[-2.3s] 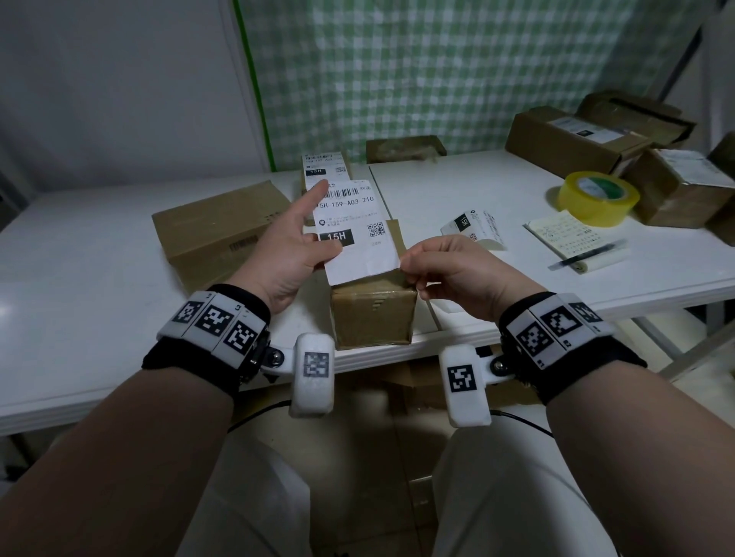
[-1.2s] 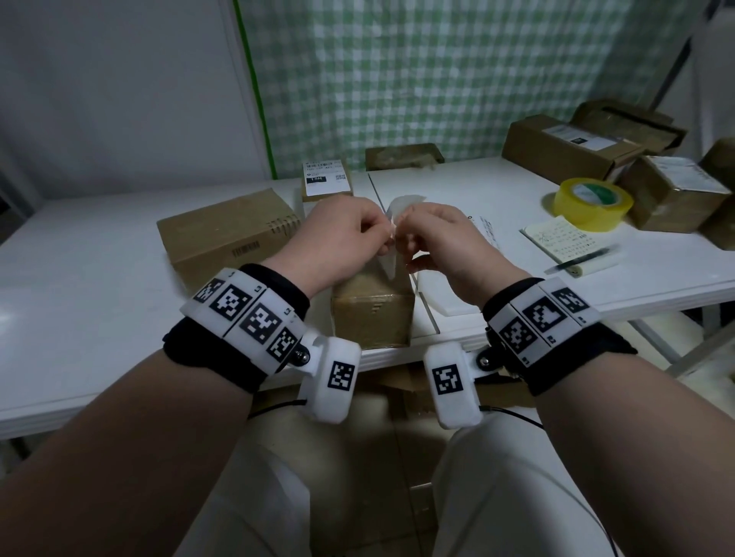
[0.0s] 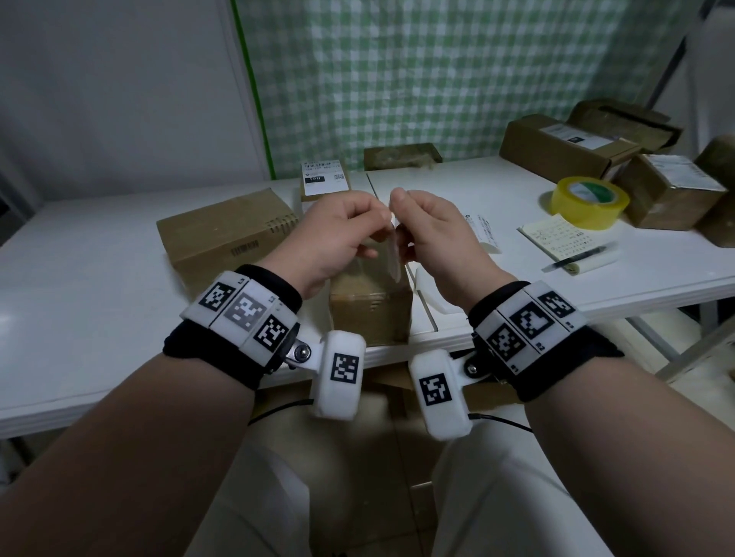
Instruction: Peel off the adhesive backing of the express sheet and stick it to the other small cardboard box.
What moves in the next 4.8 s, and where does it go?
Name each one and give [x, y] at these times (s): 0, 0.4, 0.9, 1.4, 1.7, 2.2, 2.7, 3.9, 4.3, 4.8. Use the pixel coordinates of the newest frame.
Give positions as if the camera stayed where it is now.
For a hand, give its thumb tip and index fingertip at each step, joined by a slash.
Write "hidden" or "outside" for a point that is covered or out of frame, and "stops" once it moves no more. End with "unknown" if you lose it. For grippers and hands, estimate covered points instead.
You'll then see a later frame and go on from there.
white express label sheet: [393, 241] [397, 225] [397, 251] [382, 231] [381, 225] [388, 217] [384, 222] [390, 230] [383, 232] [379, 235]
left hand: [388, 213]/[394, 227] [372, 209]/[376, 214] [364, 187]/[382, 216] [378, 220]/[384, 226] [375, 211]/[381, 215] [388, 214]/[390, 227] [378, 223]/[359, 174] [386, 237]/[393, 200] [363, 240]/[373, 206] [370, 242]/[390, 193]
right hand: [394, 193]/[395, 226] [410, 195]/[410, 222] [388, 207]/[406, 237] [398, 210]/[409, 236] [401, 201]/[413, 233] [386, 209]/[391, 234] [412, 207]/[416, 223] [427, 193]/[438, 213] [435, 183]/[454, 204] [417, 217]/[416, 210]

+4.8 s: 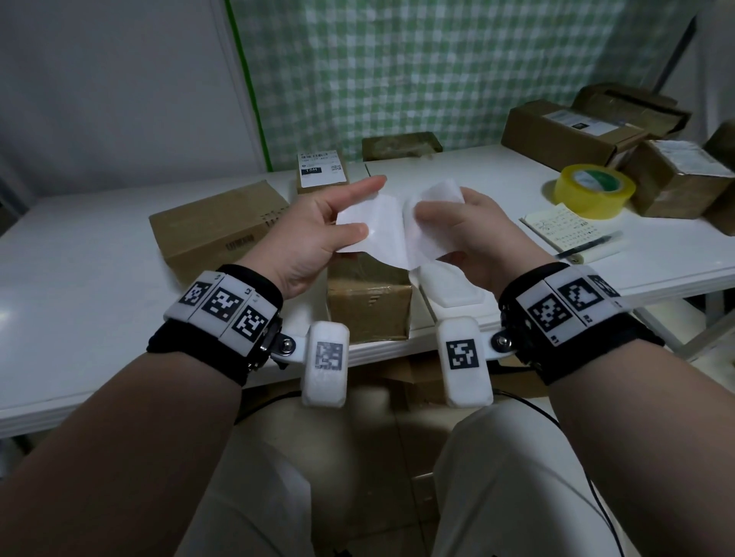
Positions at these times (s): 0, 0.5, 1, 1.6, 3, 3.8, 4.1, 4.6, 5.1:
white express label sheet: [377, 227] [377, 231] [370, 216] [372, 184] [380, 219] [371, 250] [371, 251] [369, 255] [374, 257]
white backing paper: [432, 223] [439, 224] [455, 220] [448, 280] [448, 280] hidden hidden hidden hidden
left hand: [368, 235]/[387, 183] [362, 235]/[382, 202] [342, 223]/[356, 185] [340, 193]/[350, 150] [356, 240]/[353, 222] [346, 255]/[337, 231] [346, 255]/[336, 234] [345, 260]/[340, 236] [356, 259]/[363, 250]
right hand: [416, 208]/[415, 200] [415, 210]/[423, 207] [447, 204]/[458, 203] [479, 216]/[473, 224] [399, 234]/[396, 229] [391, 265]/[405, 229] [389, 269]/[402, 233] [389, 265]/[399, 219] [392, 264]/[410, 239]

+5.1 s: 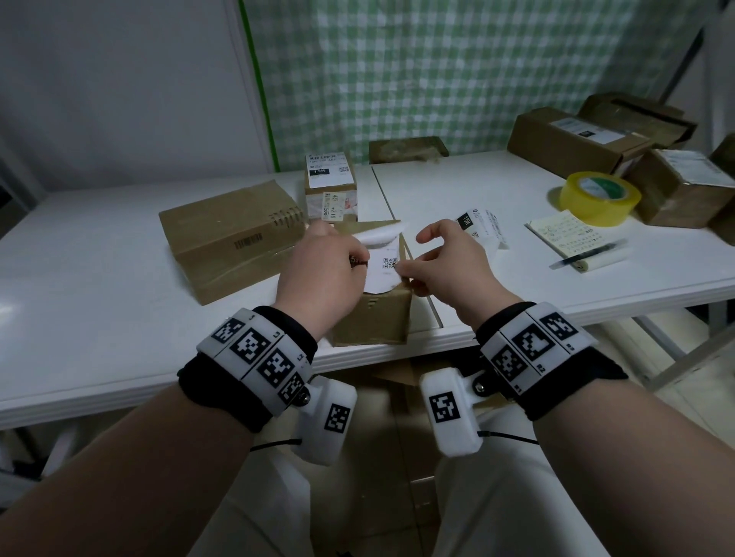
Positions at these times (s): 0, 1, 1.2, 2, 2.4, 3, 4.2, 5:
small taped cardboard box: [374, 299] [362, 305] [352, 306] [358, 300] [369, 307] [380, 304] [391, 311] [391, 311]
white express label sheet: [381, 258] [350, 274] [341, 277] [350, 269] [352, 288] [373, 286] [400, 289] [400, 289]
left hand: [364, 259]/[370, 251] [375, 315]/[334, 224] [372, 317]/[327, 228] [371, 316]/[334, 225] [375, 339]/[339, 214] [377, 345]/[349, 216] [401, 250]/[391, 219] [370, 222]/[348, 206]
right hand: [399, 265]/[417, 241] [358, 235]/[367, 246] [345, 235]/[356, 233] [363, 211]/[376, 231] [353, 207]/[370, 228] [421, 203]/[420, 214] [401, 246]/[405, 233] [416, 244]/[414, 240]

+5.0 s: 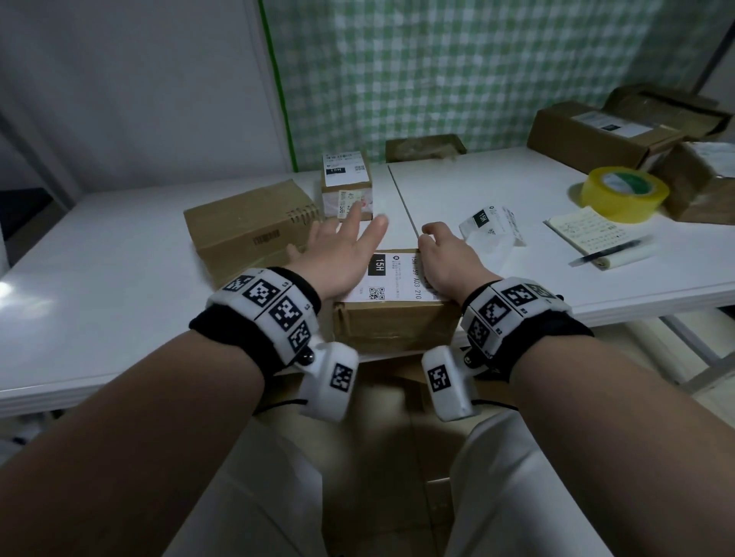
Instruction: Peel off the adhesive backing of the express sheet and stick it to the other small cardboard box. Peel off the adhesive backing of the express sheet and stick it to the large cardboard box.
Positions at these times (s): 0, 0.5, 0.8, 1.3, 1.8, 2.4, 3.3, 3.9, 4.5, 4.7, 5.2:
small taped cardboard box: [396, 301] [396, 301] [396, 301] [393, 301] [353, 204] [408, 142] [386, 162] [400, 157] stops
large cardboard box: [252, 232] [252, 232] [252, 232] [252, 232] [252, 232] [252, 232] [252, 232] [296, 223] [378, 221] [390, 248] [388, 246]
white express label sheet: [393, 277] [393, 277] [393, 277] [396, 277] [338, 173] [403, 129] [387, 149] [400, 152] stops
left hand: [383, 217]/[361, 203] [438, 223]/[430, 206] [419, 225]/[417, 212] [397, 326]/[386, 237] [358, 226]/[336, 169] [338, 158]/[342, 137] [290, 161]/[287, 153] [263, 201]/[258, 207] [360, 214]/[361, 229] [369, 222]/[371, 246] [373, 236]/[374, 257]
right hand: [429, 240]/[428, 237] [413, 255]/[413, 238] [425, 236]/[425, 231] [423, 228]/[427, 220] [386, 169]/[403, 201] [416, 140]/[426, 157] [395, 158]/[392, 166] [334, 198]/[343, 209] [446, 179]/[443, 196] [498, 215]/[491, 219] [510, 233]/[498, 237]

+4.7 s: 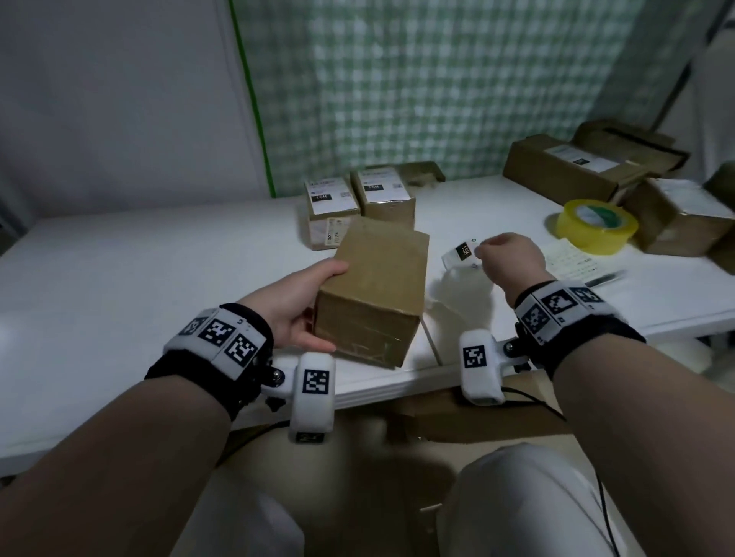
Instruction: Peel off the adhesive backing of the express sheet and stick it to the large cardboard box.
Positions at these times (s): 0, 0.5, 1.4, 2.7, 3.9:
large cardboard box: [373, 291] [372, 287] [380, 311] stops
white express label sheet: [462, 254] [471, 254] [420, 224] [396, 245] [385, 257]
left hand: [352, 264]/[353, 286] [355, 277]/[357, 297] [393, 230]/[397, 208] [393, 238]/[402, 234] [386, 221]/[392, 232]
right hand: [481, 252]/[474, 255] [493, 268]/[480, 271] [439, 219]/[439, 195] [390, 254]/[392, 260] [391, 215]/[388, 237]

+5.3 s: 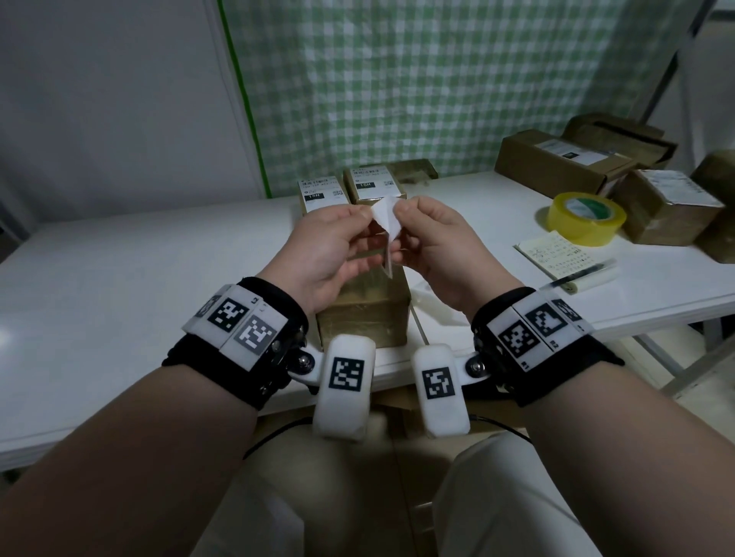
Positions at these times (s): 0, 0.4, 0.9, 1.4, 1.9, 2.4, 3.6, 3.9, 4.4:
white express label sheet: [387, 230] [382, 233] [383, 232] [382, 221] [386, 216] [381, 218] [378, 239] [381, 246] [372, 242]
left hand: [370, 212]/[383, 217] [389, 223]/[387, 227] [370, 221]/[370, 232] [347, 217]/[354, 218] [353, 184]/[382, 202] [375, 210]/[374, 207] [350, 236]/[355, 219] [368, 241]/[376, 233] [355, 232]/[354, 229]
right hand: [394, 207]/[397, 225] [387, 202]/[387, 219] [393, 214]/[406, 236] [409, 216]/[414, 224] [377, 226]/[374, 217] [375, 222]/[371, 219] [406, 243]/[414, 230] [384, 250]/[395, 238] [401, 220]/[409, 239]

